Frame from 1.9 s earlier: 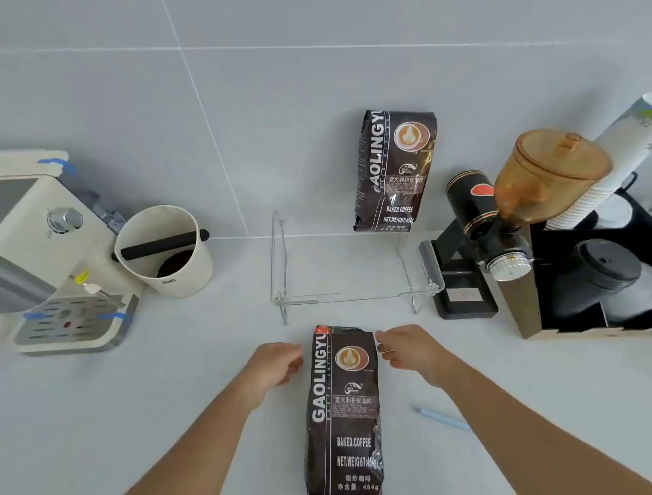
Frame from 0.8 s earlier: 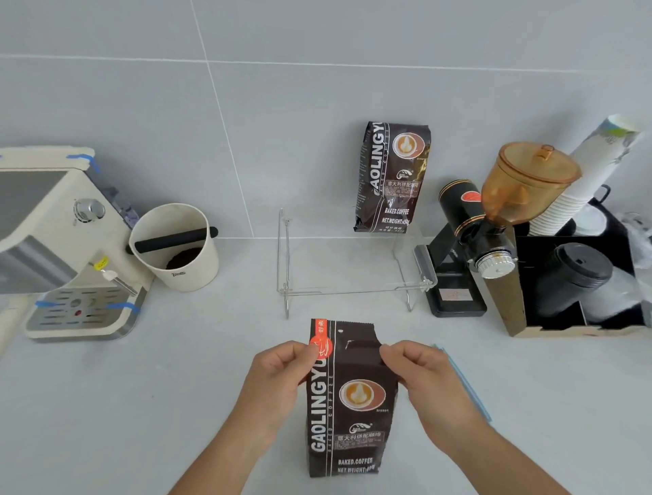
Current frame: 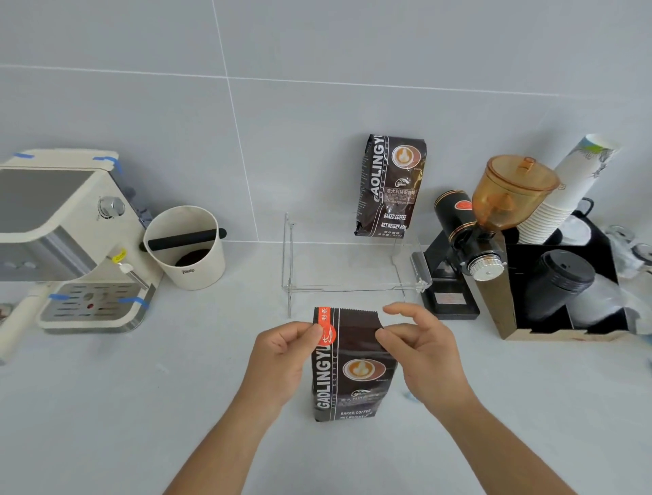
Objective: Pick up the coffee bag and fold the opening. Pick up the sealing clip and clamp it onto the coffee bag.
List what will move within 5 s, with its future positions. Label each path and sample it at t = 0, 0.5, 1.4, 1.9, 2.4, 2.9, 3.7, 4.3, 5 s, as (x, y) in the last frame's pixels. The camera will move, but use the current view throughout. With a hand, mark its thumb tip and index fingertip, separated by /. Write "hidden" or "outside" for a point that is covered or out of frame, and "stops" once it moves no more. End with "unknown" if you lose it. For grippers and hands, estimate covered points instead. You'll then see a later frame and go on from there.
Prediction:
dark brown coffee bag: (352, 364) (350, 375) (353, 381) (352, 390) (358, 389) (355, 385) (351, 385) (349, 382) (349, 380)
light blue sealing clip: (410, 396) (410, 396) (410, 396) (410, 396) (410, 396) (410, 396) (469, 376) (386, 347) (356, 354)
left hand: (317, 327)/(329, 338) (326, 341)/(332, 320) (336, 372)/(343, 342) (331, 361)/(342, 362) (333, 359)/(344, 358) (326, 360)/(334, 359) (320, 366)/(328, 356) (316, 363)/(326, 350) (321, 359)/(308, 324)
right hand: (379, 333)/(381, 315) (364, 343)/(361, 338) (364, 341)/(359, 340) (365, 363)/(357, 368) (382, 360)/(383, 362) (467, 371)/(461, 371) (484, 395)/(481, 400) (401, 341)/(397, 342) (389, 339)/(378, 349)

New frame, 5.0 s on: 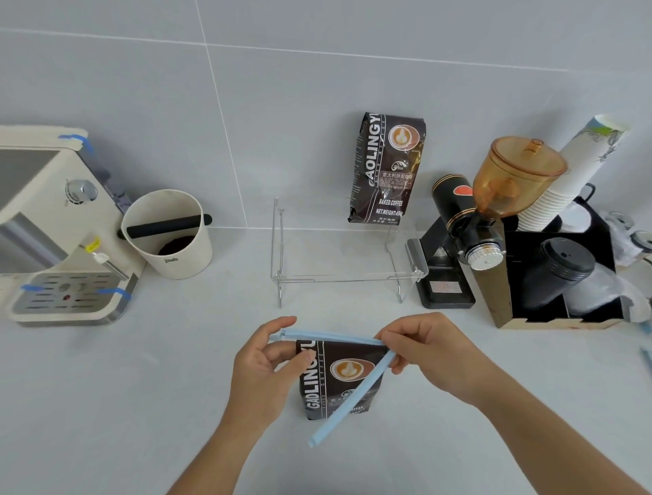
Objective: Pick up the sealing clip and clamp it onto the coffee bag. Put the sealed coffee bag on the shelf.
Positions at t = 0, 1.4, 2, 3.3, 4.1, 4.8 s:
dark brown coffee bag: (341, 378) (339, 379) (339, 382) (339, 373) (331, 217) (317, 170)
light blue sealing clip: (348, 359) (330, 351) (332, 355) (329, 340) (317, 155) (308, 107)
left hand: (311, 356)/(298, 319) (296, 374)/(305, 333) (300, 357)/(272, 356) (312, 391)/(304, 357) (300, 244)/(292, 209) (298, 175)/(299, 157)
right hand: (383, 335)/(372, 346) (377, 359)/(373, 347) (376, 357)/(373, 349) (369, 383)/(365, 377) (368, 230)/(360, 216) (343, 176)/(335, 169)

